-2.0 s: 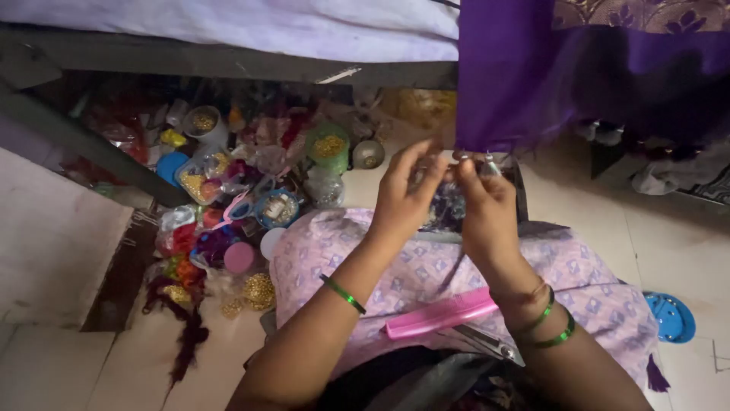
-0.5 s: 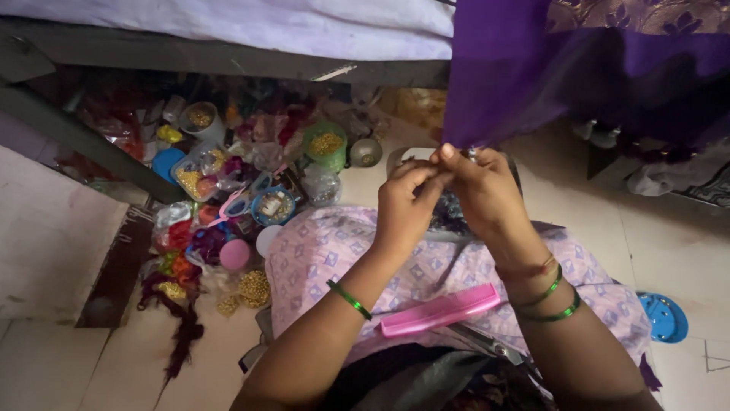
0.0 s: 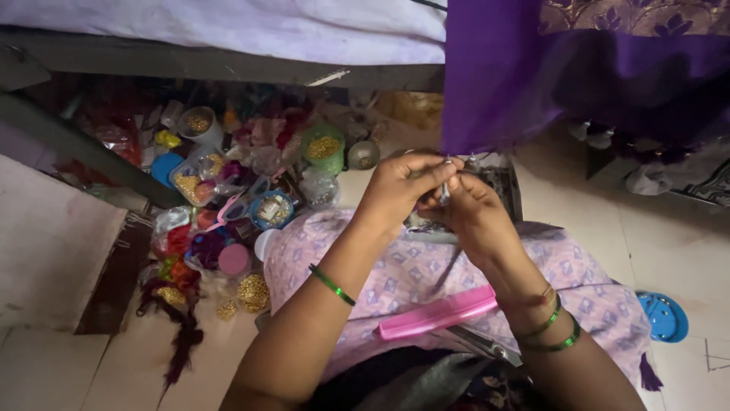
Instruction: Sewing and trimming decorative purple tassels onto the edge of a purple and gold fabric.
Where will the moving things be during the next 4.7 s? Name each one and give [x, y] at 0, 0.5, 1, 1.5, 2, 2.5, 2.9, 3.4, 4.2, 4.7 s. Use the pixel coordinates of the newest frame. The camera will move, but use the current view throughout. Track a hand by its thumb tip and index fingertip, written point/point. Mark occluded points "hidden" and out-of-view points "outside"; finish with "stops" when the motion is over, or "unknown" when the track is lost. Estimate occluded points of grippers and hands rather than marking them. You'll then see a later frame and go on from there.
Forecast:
threaded sewing needle: [445, 192] [518, 179] hidden hidden hidden [461, 206] [455, 211] [446, 217] [452, 181] hidden
silver-blue tassel: [446, 183] [446, 186] [443, 176] [446, 179] [456, 195] [451, 189] [459, 193] hidden hidden hidden
purple and gold fabric: [570, 69] [601, 87] [611, 99] [622, 90] [615, 90] [599, 99] [608, 98] [611, 98] [622, 98] [633, 96]
left hand: [450, 168]/[458, 167] [453, 174]/[451, 170] [452, 176]/[447, 171] [448, 177]/[448, 175] [448, 179]/[458, 184] [439, 174]/[448, 177] [451, 190]/[463, 187] [458, 185]/[468, 186] [453, 195]/[458, 189] [432, 185]/[438, 175]
right hand: [454, 177]/[436, 189] [534, 187]/[535, 185] outside [711, 127]/[707, 123] [464, 247]/[462, 244] outside [465, 242]/[457, 209] [465, 234]/[477, 197] [472, 183]/[449, 168] [452, 162]/[441, 154]

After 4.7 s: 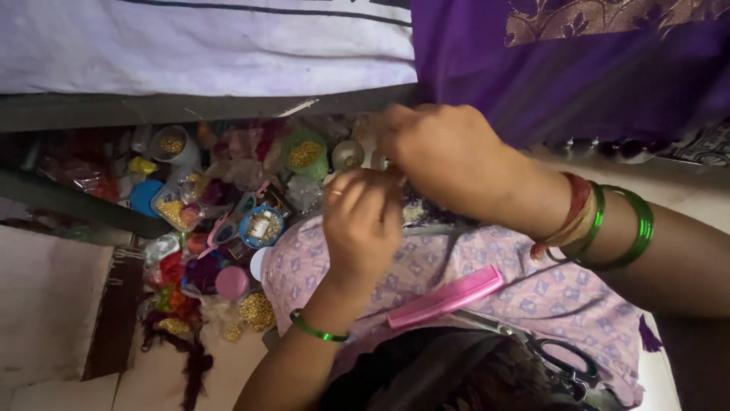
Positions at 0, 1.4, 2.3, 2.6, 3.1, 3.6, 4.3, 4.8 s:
left hand: [391, 186]/[394, 176] [404, 187]/[405, 180] [410, 196]/[403, 189] [406, 192]/[405, 185] [430, 201]/[417, 194] [415, 198]/[411, 198] [402, 186]/[400, 177] [423, 199]/[419, 195]
right hand: [407, 160]/[395, 154] [405, 167]/[392, 158] [420, 186]/[399, 177] [404, 168]/[383, 148] [439, 183]/[432, 184] [432, 186]/[426, 187] [427, 190]/[432, 181] [430, 186]/[433, 178]

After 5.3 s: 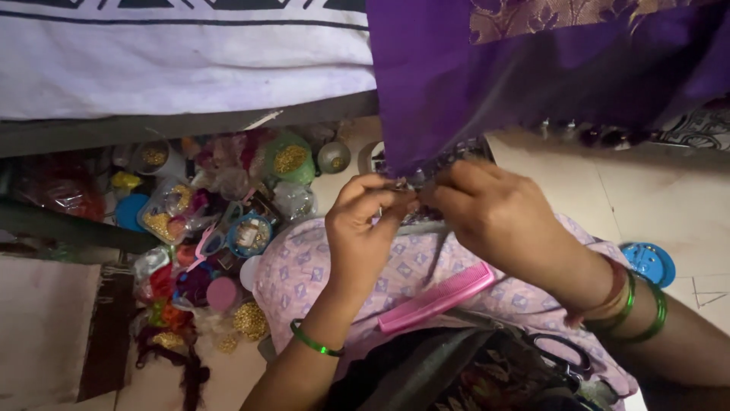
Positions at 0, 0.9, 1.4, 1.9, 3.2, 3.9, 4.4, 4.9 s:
threaded sewing needle: [417, 192] [402, 187] [402, 187] hidden [403, 185] hidden hidden [400, 190]
left hand: [412, 204]/[411, 193] [399, 199]/[400, 195] [401, 199]/[397, 198] [390, 196]/[388, 191] [407, 203]/[404, 198] [409, 212]/[404, 210] [393, 200]/[423, 177] [388, 196]/[380, 202]
right hand: [449, 204]/[431, 198] [418, 192]/[414, 181] [417, 206]/[414, 194] [404, 190]/[377, 181] [427, 201]/[412, 191] [424, 163]/[412, 160] [423, 206]/[412, 196] [420, 198]/[414, 188]

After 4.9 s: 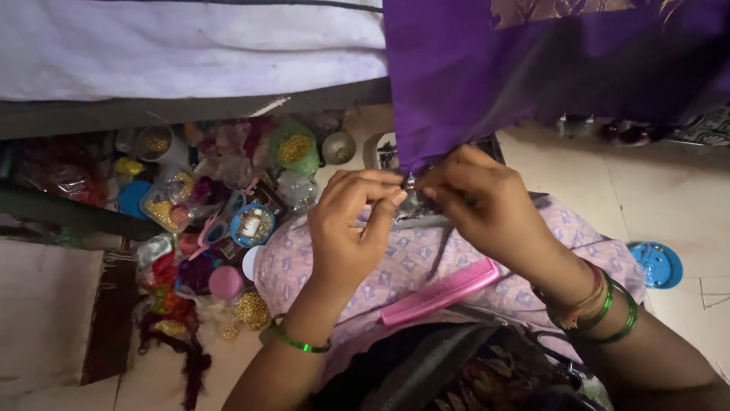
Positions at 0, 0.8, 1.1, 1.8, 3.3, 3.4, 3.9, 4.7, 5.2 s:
black-handled scissors: [502, 320] [502, 320] [502, 320] [502, 320] [502, 320] [502, 320] [486, 282] [463, 226] [517, 234]
threaded sewing needle: [411, 186] [425, 184] hidden hidden [399, 183] [396, 179] [386, 175] [370, 169] hidden
silver-blue tassel: [409, 192] [413, 180] hidden hidden [403, 174] [402, 173] [383, 146] [380, 153] [388, 129]
purple and gold fabric: [545, 62] [540, 58] [546, 60] [544, 62] [525, 61] stops
left hand: [398, 192]/[391, 197] [419, 196]/[418, 187] [417, 193]/[418, 188] [421, 196]/[418, 192] [399, 199]/[396, 202] [394, 194]/[387, 193] [373, 153]/[366, 157] [363, 177]/[357, 181] [380, 136]/[379, 117]
right hand: [431, 195]/[425, 185] [446, 204]/[442, 197] [438, 181]/[426, 157] [446, 189]/[434, 176] [484, 282]/[474, 270] [531, 324]/[514, 303] [602, 397]/[585, 357] [519, 284]/[522, 282] [551, 292]/[547, 258]

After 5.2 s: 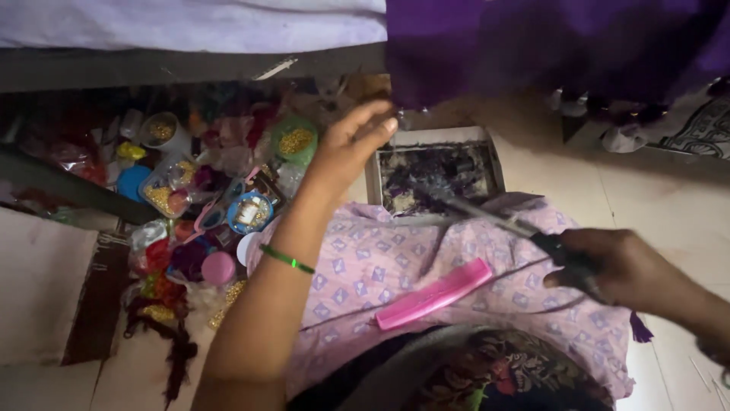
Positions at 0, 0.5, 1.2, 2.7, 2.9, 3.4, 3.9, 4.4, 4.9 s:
black-handled scissors: [519, 229] [532, 181] [488, 158] [478, 168] [477, 192] [477, 313] stops
threaded sewing needle: hidden hidden hidden hidden hidden [415, 180] [455, 193] [474, 197] hidden
silver-blue tassel: [400, 119] [400, 135] [402, 137] [399, 130] [397, 116] stops
left hand: [393, 125]/[391, 107] [400, 141]/[403, 137] [400, 152]/[403, 156] [399, 151]/[401, 150] [393, 160]/[399, 157] [407, 173]/[416, 172] [426, 174]/[403, 148] [466, 201]/[463, 198] [426, 191]/[413, 172]
right hand: [549, 286]/[546, 254] [557, 252]/[581, 220] [516, 225]/[545, 189] [500, 211]/[511, 180] [499, 235]/[517, 217] [538, 307]/[515, 288] [462, 204]/[462, 201] [484, 206]/[489, 205] [637, 252]/[642, 258]

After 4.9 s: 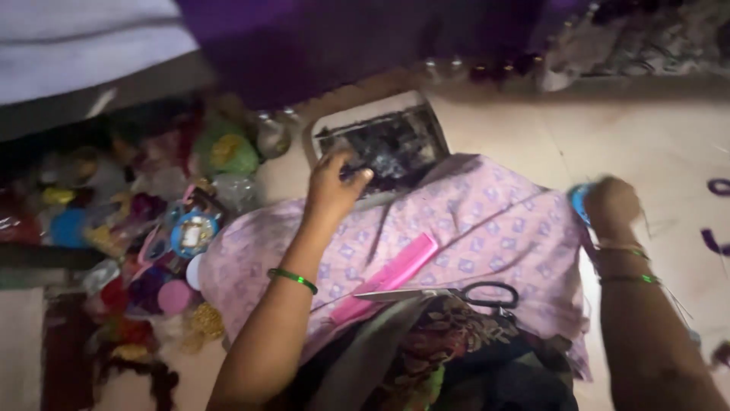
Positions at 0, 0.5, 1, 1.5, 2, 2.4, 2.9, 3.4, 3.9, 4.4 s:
black-handled scissors: [439, 293] [439, 293] [439, 293] [440, 289] [471, 226] [493, 181] [422, 131] [415, 125] [417, 144] [423, 176]
silver-blue tassel: [267, 121] [250, 141] [247, 137] [256, 130] [256, 130] [258, 138] [253, 137] [257, 135] [259, 138] [265, 134]
left hand: [367, 172]/[351, 154] [268, 113]/[266, 117] [271, 95]/[272, 114] [286, 96]/[282, 109] [296, 100]/[297, 109] [286, 110]/[297, 118] [284, 123]/[292, 129] [287, 123]/[296, 127] [284, 123]/[290, 127] [280, 122]/[288, 123]
right hand: [592, 188]/[599, 192] [587, 201]/[593, 202] [590, 189]/[593, 195] [516, 321]/[500, 286] unknown

